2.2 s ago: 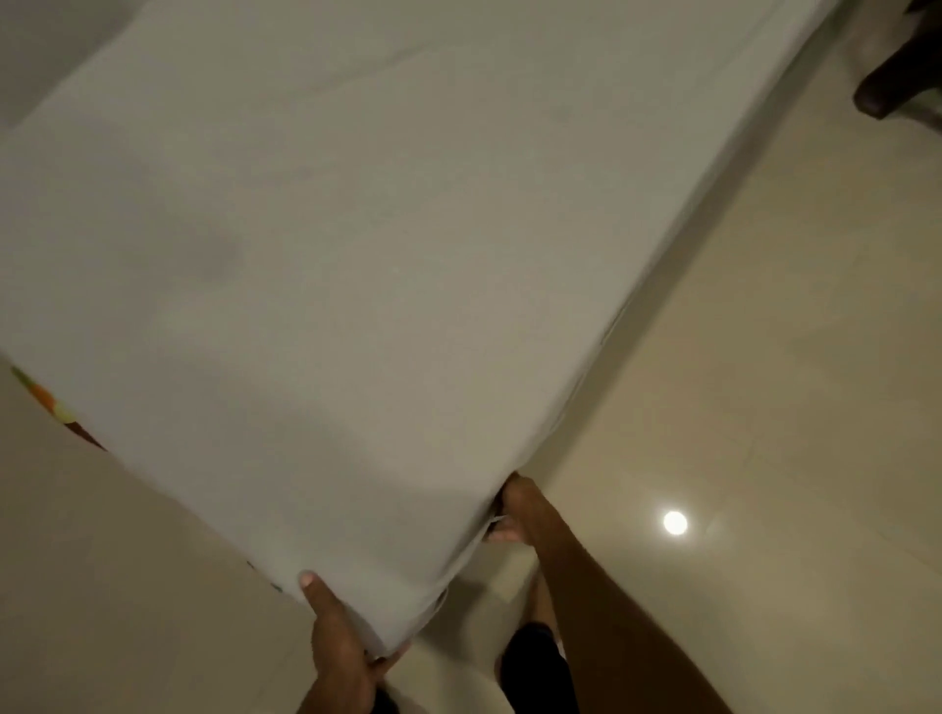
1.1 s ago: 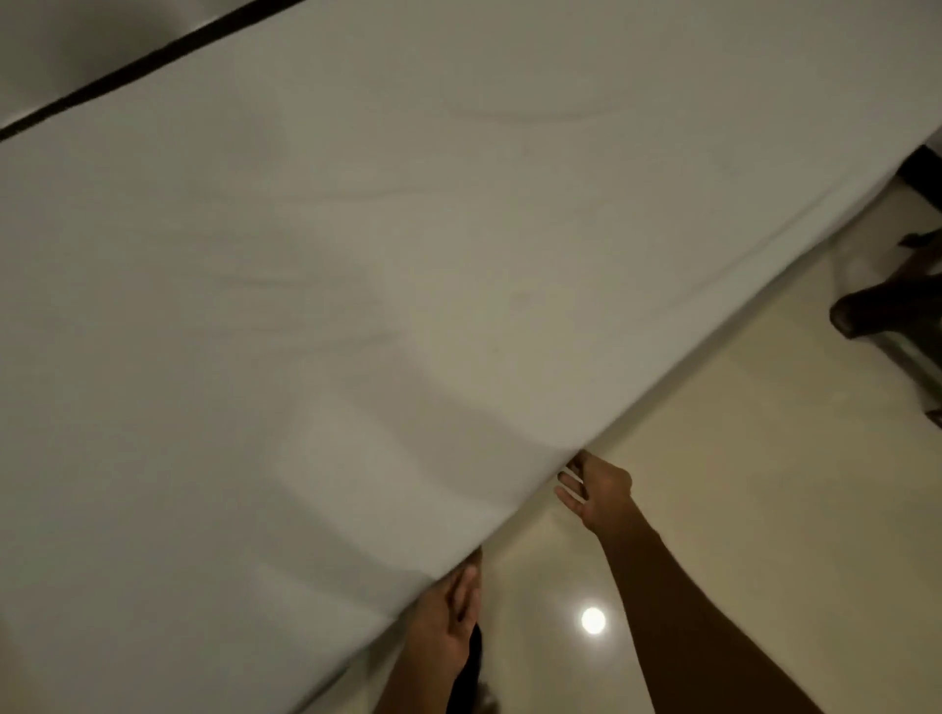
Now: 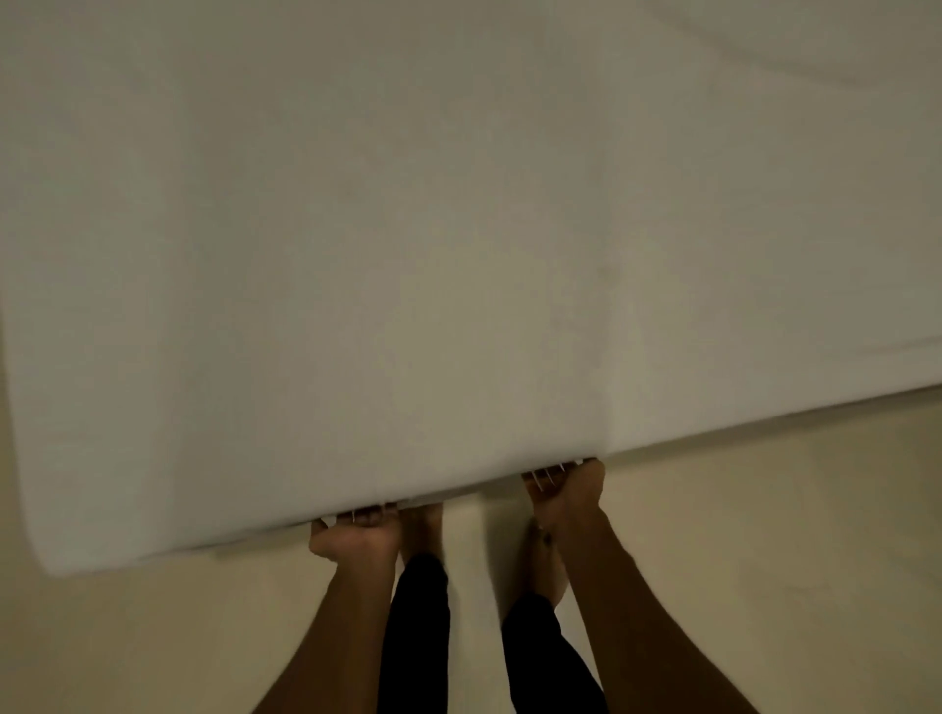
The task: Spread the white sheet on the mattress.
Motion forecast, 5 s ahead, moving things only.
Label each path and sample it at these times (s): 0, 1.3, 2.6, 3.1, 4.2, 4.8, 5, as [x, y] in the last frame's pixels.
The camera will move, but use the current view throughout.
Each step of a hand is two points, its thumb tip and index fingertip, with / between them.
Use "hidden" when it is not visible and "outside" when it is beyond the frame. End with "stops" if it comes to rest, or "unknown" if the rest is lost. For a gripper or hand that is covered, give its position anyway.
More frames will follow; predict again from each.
white bed sheet: [515, 221] [553, 152] [706, 87] [721, 101] [766, 33] [813, 91] [805, 112]
left hand: [321, 506]/[343, 483] [425, 516]/[424, 526] [750, 362]/[746, 357] [719, 419]/[737, 409] [779, 99]/[750, 70] [689, 333]/[638, 302] [716, 377]/[650, 360]
right hand: [572, 447]/[555, 431] [604, 461]/[600, 456] [808, 350]/[808, 359] [897, 368]/[896, 372] [816, 93]/[823, 50] outside outside

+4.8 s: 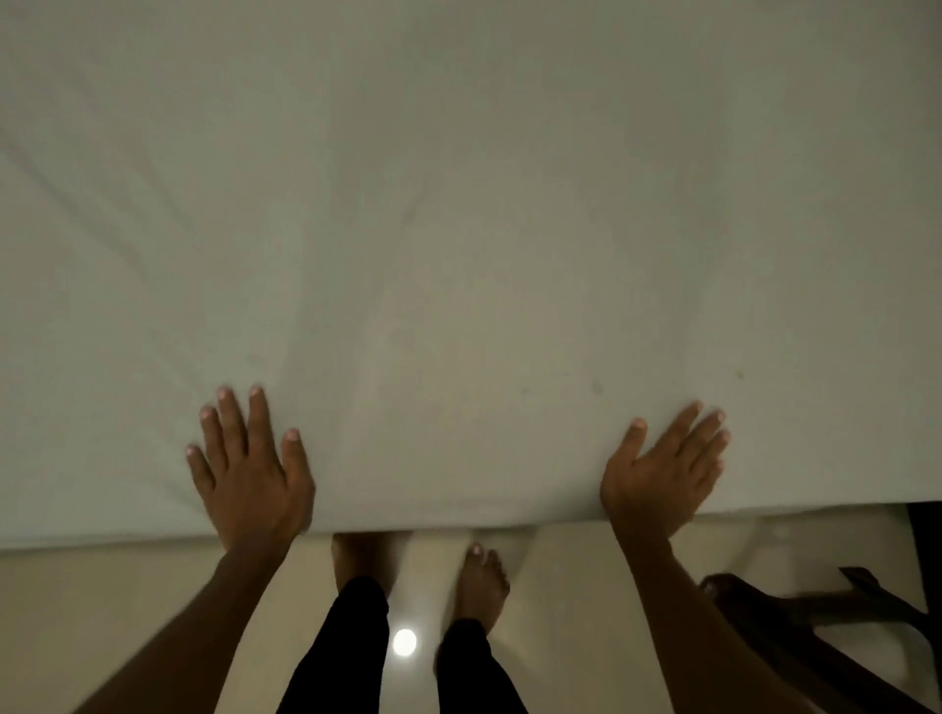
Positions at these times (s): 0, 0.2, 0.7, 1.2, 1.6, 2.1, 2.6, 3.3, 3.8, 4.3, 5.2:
white bed sheet: [442, 236] [421, 254] [409, 321] [387, 320] [381, 338] [411, 322] [439, 308] [548, 218] [707, 249] [759, 279] [712, 326]
left hand: [287, 437]/[250, 396] [311, 484]/[257, 454] [460, 505]/[435, 447] [353, 563]/[363, 544] [324, 533]/[338, 505] unknown
right hand: [644, 429]/[701, 415] [641, 465]/[706, 455] [482, 496]/[509, 441] [526, 541]/[512, 531] [534, 503]/[520, 486] unknown

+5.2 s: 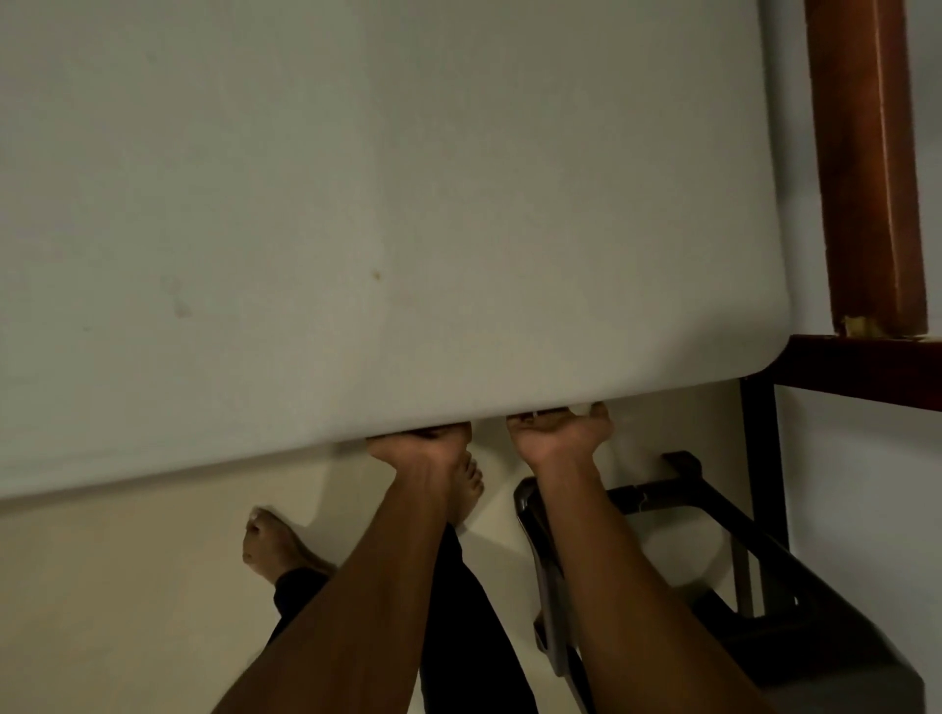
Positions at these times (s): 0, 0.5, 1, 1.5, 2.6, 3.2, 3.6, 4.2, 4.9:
white bed sheet: [353, 206] [342, 193] [301, 166] [32, 42] [276, 133] [276, 133] [276, 133] [276, 133] outside
left hand: [393, 409]/[425, 394] [380, 414]/[411, 392] [395, 481]/[440, 444] [356, 442]/[363, 441] unknown
right hand: [588, 384]/[551, 364] [594, 376]/[573, 366] [593, 384]/[581, 369] [517, 426]/[500, 442] unknown

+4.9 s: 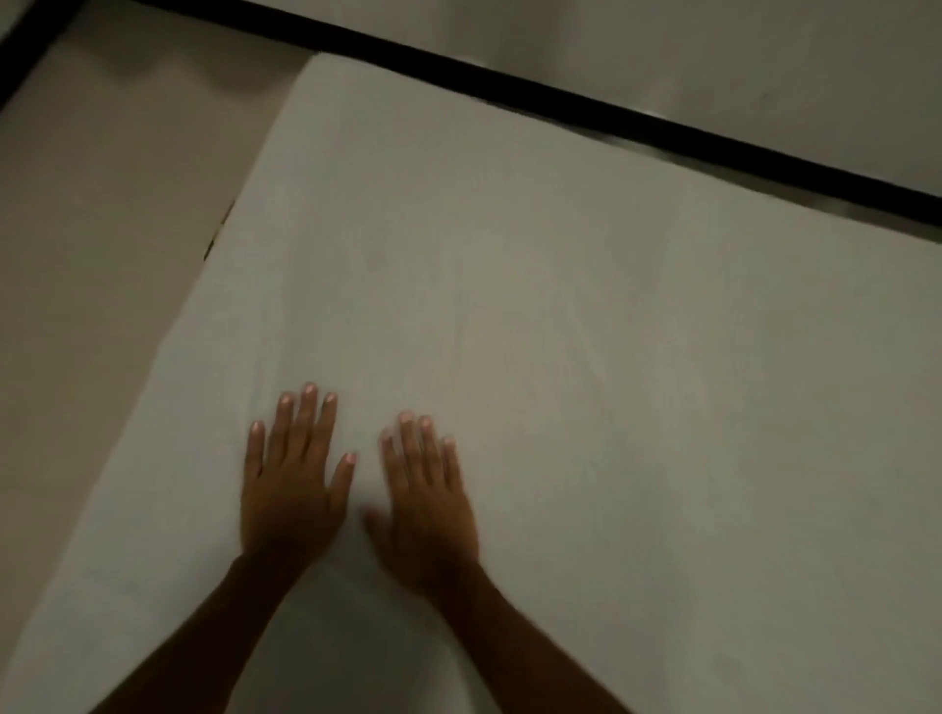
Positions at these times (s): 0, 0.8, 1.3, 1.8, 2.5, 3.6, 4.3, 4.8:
white bed sheet: [559, 412] [509, 400] [512, 397] [507, 415] [527, 384] [507, 449] [464, 464] [504, 433]
left hand: [346, 456]/[323, 402] [139, 527]/[84, 492] [73, 593]/[33, 573] outside [168, 510]/[128, 460] outside/[20, 705] outside outside
right hand: [369, 504]/[394, 434] [246, 494]/[266, 418] [342, 412]/[372, 358] [266, 390]/[291, 332] [146, 424]/[136, 351] outside outside outside

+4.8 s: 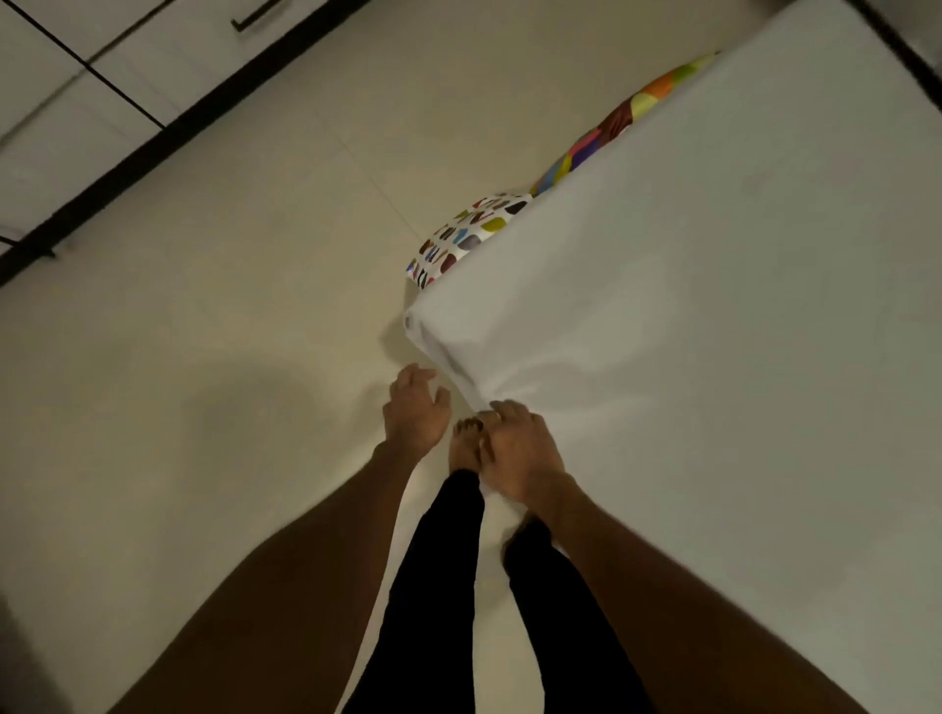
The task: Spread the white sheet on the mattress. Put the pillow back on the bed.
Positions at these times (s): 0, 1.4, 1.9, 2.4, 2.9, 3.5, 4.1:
white bed sheet: [736, 368] [927, 509] stops
white pillow with colorful leaf pattern: [464, 236] [462, 230] [484, 269] [468, 260] [460, 242] [516, 227] outside
left hand: [441, 391]/[434, 377] [369, 193]/[371, 212] unknown
right hand: [486, 447]/[483, 421] [476, 149]/[486, 160] [504, 199]/[537, 192] [481, 184]/[508, 176] [486, 142]/[508, 159] [598, 222]/[621, 236] outside

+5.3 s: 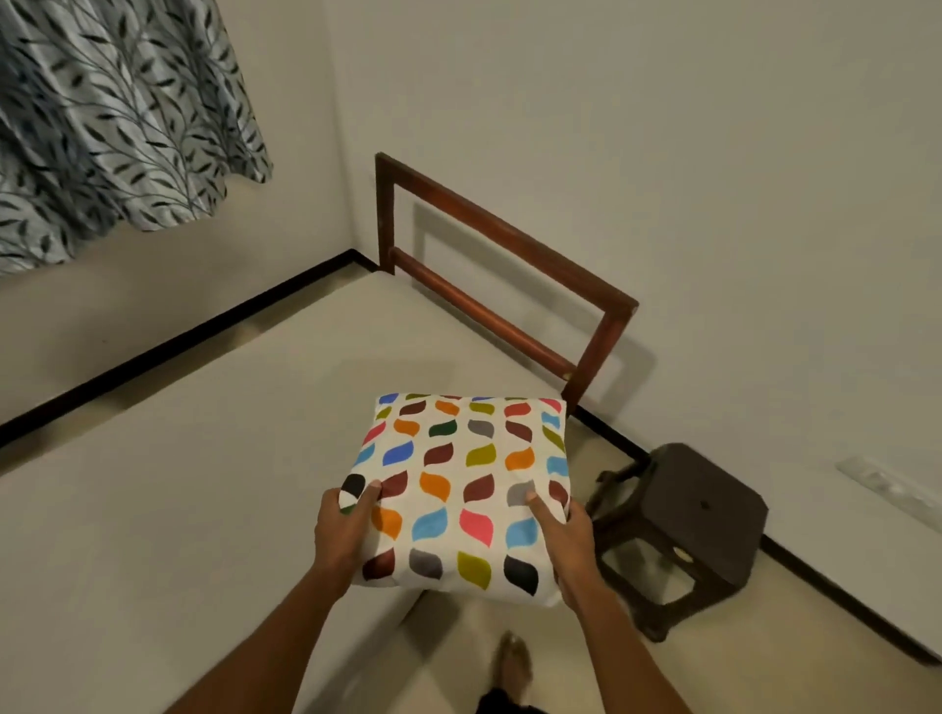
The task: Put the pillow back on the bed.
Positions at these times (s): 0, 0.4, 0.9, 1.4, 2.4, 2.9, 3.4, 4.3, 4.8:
white pillow with colorful leaf pattern: [459, 489] [530, 396] [496, 346] [475, 360] [497, 361] [497, 361] hidden hidden hidden
left hand: [378, 484]/[355, 489] [474, 412]/[448, 422] [483, 370]/[464, 378] [483, 382]/[468, 385] [493, 443]/[456, 430] outside unknown
right hand: [527, 492]/[542, 494] [584, 390]/[589, 385] [536, 336]/[542, 334] [516, 346]/[513, 341] [511, 410]/[492, 389] outside/[301, 713] outside unknown

